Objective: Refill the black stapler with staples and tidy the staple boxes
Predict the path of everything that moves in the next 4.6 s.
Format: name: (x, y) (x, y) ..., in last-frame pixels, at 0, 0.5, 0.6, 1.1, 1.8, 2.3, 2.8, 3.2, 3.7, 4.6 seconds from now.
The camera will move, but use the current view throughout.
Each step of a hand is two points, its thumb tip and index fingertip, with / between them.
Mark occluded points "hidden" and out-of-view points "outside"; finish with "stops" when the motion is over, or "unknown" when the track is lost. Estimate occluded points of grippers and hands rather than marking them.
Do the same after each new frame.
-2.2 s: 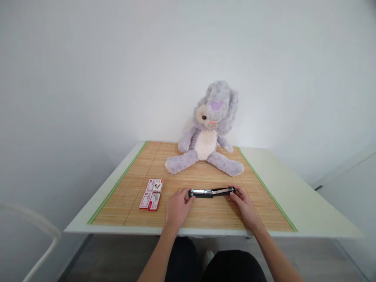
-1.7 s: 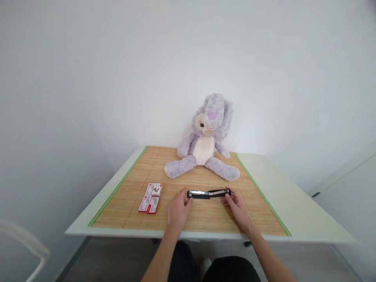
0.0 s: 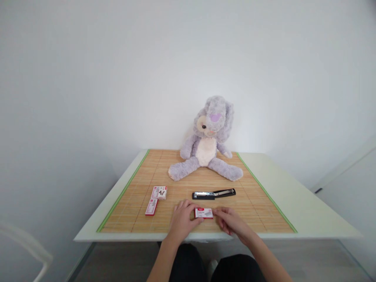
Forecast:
left hand: (203, 220)/(200, 209) (199, 220)/(197, 211) (198, 220)/(197, 211) (197, 219)/(196, 212) (197, 219)/(195, 212) (198, 218)/(196, 211) (197, 219)/(197, 210) (203, 220)/(203, 210) (204, 221)/(204, 211) (196, 201)/(196, 193)
right hand: (214, 209)/(214, 218) (214, 221)/(211, 210) (216, 220)/(213, 210) (211, 216)/(209, 209) (206, 212)/(205, 213) (208, 211)/(208, 212) (215, 215)/(214, 206) (211, 216)/(209, 210) (206, 215)/(205, 213) (201, 194)/(201, 195)

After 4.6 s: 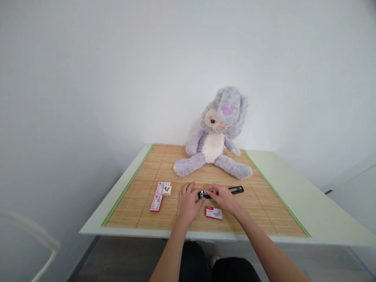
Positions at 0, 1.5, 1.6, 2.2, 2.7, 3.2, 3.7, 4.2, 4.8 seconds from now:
black stapler: (219, 192) (220, 193) (219, 193) (208, 193) (209, 193) (222, 198) (224, 200) (222, 202) (220, 204)
red and white staple box: (213, 213) (213, 213) (213, 213) (213, 213) (213, 213) (213, 213) (208, 210) (206, 208) (212, 209)
left hand: (203, 199)/(203, 191) (203, 198)/(203, 191) (203, 199)/(203, 191) (203, 199)/(203, 191) (203, 199)/(203, 191) (207, 205)/(206, 194) (209, 220)/(212, 201) (213, 222)/(206, 202) (220, 224)/(213, 204)
right hand: (208, 192)/(207, 193) (244, 186)/(241, 186) (243, 185)/(237, 186) (205, 190)/(210, 188) (212, 196)/(209, 191) (227, 201)/(228, 199) (226, 207)/(229, 205) (227, 219)/(226, 205) (224, 220)/(223, 206)

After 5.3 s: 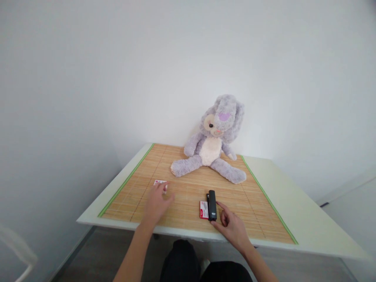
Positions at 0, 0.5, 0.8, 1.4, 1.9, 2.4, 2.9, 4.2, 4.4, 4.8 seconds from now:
red and white staple box: (157, 183) (157, 185) (177, 189) (204, 209) (205, 209) (205, 209) (205, 209) hidden hidden hidden
red and white staple box: (151, 199) (151, 199) (151, 199) (151, 199) (151, 199) (151, 200) (182, 203) (205, 208) stops
small white staple box with a dark picture: (164, 185) (164, 185) (164, 185) (164, 185) (164, 185) (164, 185) (164, 185) (166, 183) (171, 185) (197, 192)
left hand: (173, 194)/(171, 184) (161, 188)/(156, 179) (180, 195)/(176, 181) (206, 225)/(204, 200) (211, 225)/(207, 206) (154, 207)/(154, 188) (183, 212)/(180, 195) (167, 184)/(162, 181) (172, 186)/(169, 183) (196, 191)/(195, 190)

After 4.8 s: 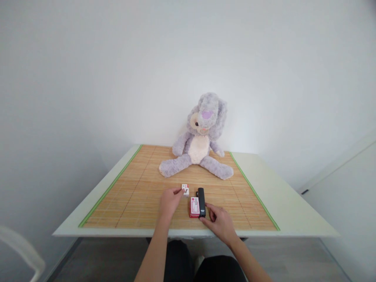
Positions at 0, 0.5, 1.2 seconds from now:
small white staple box with a dark picture: (185, 190) (193, 193) (193, 193)
left hand: (184, 190)/(184, 189) (192, 192)/(192, 193) (192, 222)/(190, 194)

